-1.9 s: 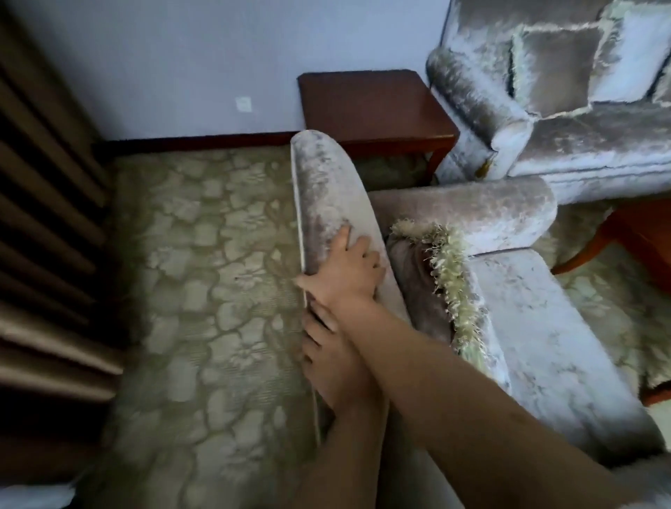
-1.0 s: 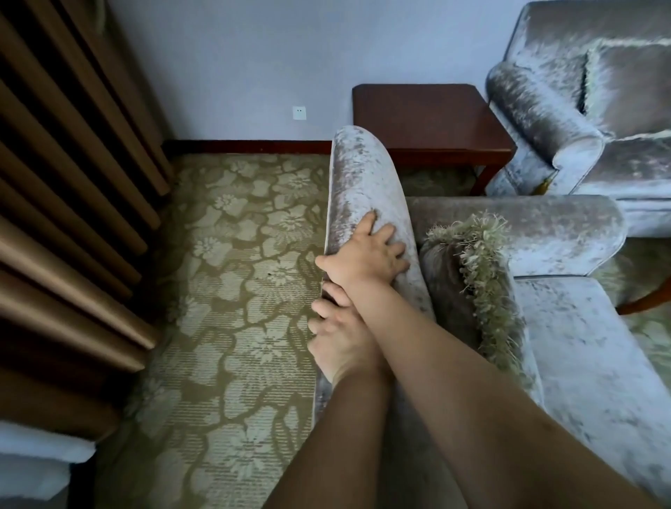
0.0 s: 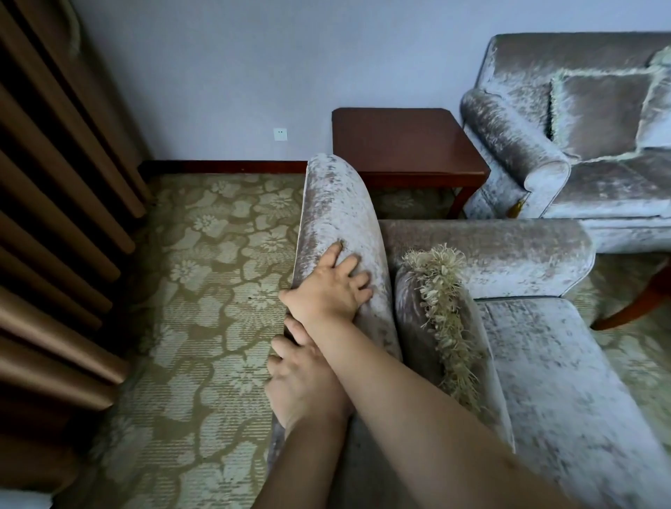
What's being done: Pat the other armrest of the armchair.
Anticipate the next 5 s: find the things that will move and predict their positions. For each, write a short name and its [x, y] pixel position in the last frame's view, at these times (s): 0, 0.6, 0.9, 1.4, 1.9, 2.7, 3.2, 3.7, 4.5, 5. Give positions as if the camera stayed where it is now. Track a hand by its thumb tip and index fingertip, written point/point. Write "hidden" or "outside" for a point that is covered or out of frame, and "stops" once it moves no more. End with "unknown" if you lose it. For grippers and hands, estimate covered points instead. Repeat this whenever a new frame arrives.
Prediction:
left hand: [323, 338]/[282, 311] [313, 333]/[278, 327] [313, 333]/[289, 335] [329, 324]/[291, 329] [353, 303]/[301, 309] [315, 329]/[293, 332] [309, 330]/[293, 334] [320, 325]/[297, 330] [313, 307]/[297, 313] [310, 316]/[294, 320]
right hand: [279, 290]/[341, 242] [275, 291]/[341, 243] [275, 297]/[342, 241] [277, 291]/[342, 240] [292, 272]/[347, 223] [281, 287]/[344, 240] [280, 283]/[343, 241] [290, 277]/[343, 235] [290, 262]/[315, 222] [284, 273]/[311, 235]

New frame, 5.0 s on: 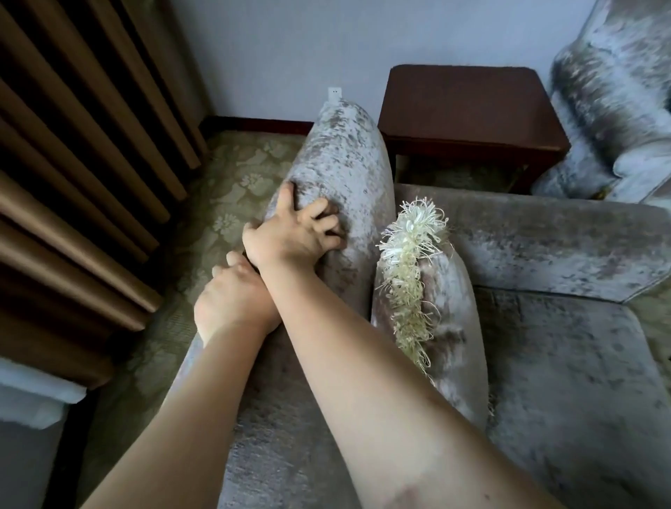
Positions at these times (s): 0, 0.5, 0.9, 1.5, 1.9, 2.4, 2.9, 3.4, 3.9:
left hand: [262, 272]/[244, 273] [277, 270]/[247, 270] [302, 276]/[279, 279] [286, 278]/[272, 280] [293, 277]/[273, 279] [277, 229]/[260, 232] [271, 234]/[256, 235] [271, 227]/[253, 228] [279, 228]/[254, 226]
right hand: [249, 224]/[288, 188] [254, 221]/[293, 180] [275, 228]/[308, 183] [276, 227]/[309, 188] [279, 223]/[311, 186] [268, 187]/[302, 156] [269, 191]/[301, 162] [264, 184]/[298, 155] [265, 183]/[298, 152]

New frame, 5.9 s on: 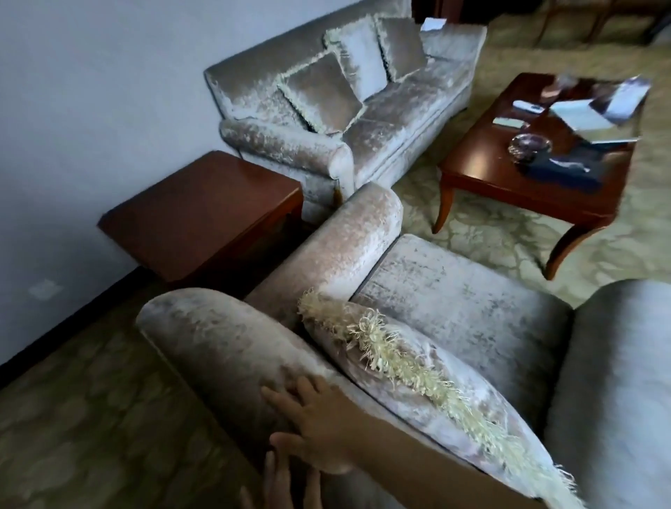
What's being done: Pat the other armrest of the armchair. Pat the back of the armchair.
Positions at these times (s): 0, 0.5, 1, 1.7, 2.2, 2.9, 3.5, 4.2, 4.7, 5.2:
right hand: [272, 433]/[263, 383] [337, 429]/[370, 436] [357, 439]/[374, 450] [358, 434]/[383, 431] [397, 430]/[419, 441] [409, 435]/[421, 448] [415, 445]/[421, 447] [464, 442]/[467, 437] [458, 438]/[470, 445] [369, 367]/[372, 365]

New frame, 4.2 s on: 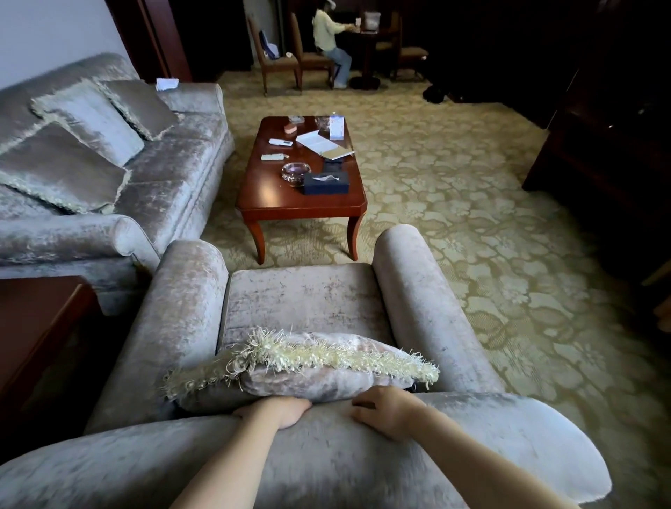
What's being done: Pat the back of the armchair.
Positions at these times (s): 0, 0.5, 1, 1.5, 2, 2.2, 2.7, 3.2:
left hand: [310, 396]/[292, 390] [297, 409]/[277, 407] [239, 416]/[241, 417] [244, 403]/[237, 405] [275, 412]/[266, 419] [272, 414]/[264, 426] [270, 421]/[263, 433] [461, 425]/[437, 414]
right hand: [351, 409]/[352, 404] [346, 410]/[357, 409] [257, 412]/[259, 409] [246, 408]/[253, 407] [304, 414]/[317, 413] [311, 416]/[325, 419] [334, 433]/[348, 418] [535, 408]/[531, 383]

